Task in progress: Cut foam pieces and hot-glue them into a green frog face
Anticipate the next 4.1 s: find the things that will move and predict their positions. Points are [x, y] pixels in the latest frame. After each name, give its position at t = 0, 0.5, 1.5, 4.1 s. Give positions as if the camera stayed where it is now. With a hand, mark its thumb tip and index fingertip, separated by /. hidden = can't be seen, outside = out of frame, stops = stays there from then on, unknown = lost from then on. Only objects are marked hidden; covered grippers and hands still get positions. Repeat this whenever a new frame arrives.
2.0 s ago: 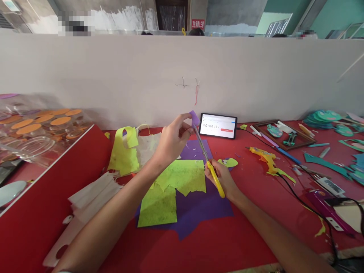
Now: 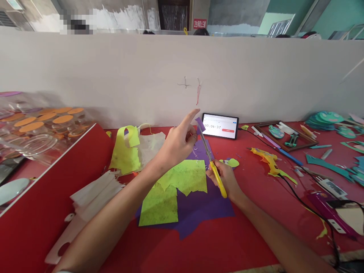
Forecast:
small purple foam piece: [200, 124] [198, 126] [194, 131] [197, 122]
left hand: [192, 137]/[202, 111] [191, 121]/[196, 118] [187, 126]/[194, 127] [199, 128]/[196, 138]

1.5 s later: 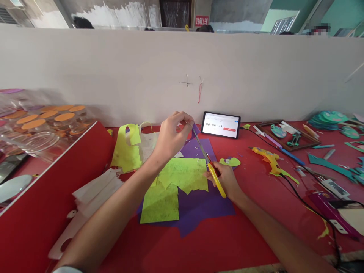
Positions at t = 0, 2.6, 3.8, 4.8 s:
small purple foam piece: [196, 130] [199, 121] [202, 125] [203, 127]
left hand: [189, 124]/[196, 126] [200, 126]/[198, 136] [202, 133]/[202, 142] [202, 134]/[201, 144]

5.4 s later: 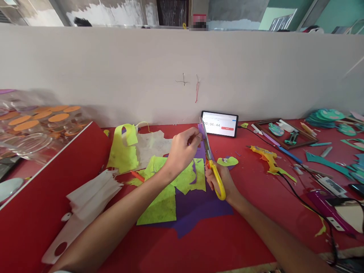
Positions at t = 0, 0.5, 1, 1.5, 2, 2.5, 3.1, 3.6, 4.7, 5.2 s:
small purple foam piece: [201, 129] [195, 128] [197, 129] [194, 123] [192, 128] [195, 125] [194, 126] [201, 131] stops
left hand: [200, 136]/[199, 145] [194, 136]/[193, 142] [197, 131]/[197, 126] [195, 129]/[193, 134] [195, 131]/[192, 130] [194, 128]/[195, 131] [192, 127]/[192, 129] [200, 135]/[199, 138] stops

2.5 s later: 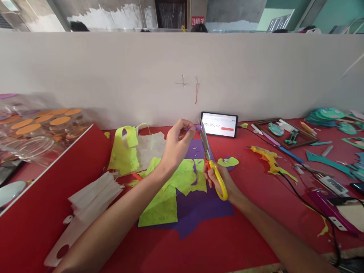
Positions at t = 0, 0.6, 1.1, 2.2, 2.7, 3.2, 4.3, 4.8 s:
small purple foam piece: [195, 127] [195, 127] [201, 132] [201, 132] [201, 131] [200, 131] [196, 129] [195, 127]
left hand: [194, 129]/[196, 132] [192, 129]/[193, 130] [201, 136]/[199, 139] [201, 136]/[201, 141] [201, 135]/[200, 141] [199, 134]/[199, 140] [192, 129]/[194, 133] [191, 127]/[193, 131]

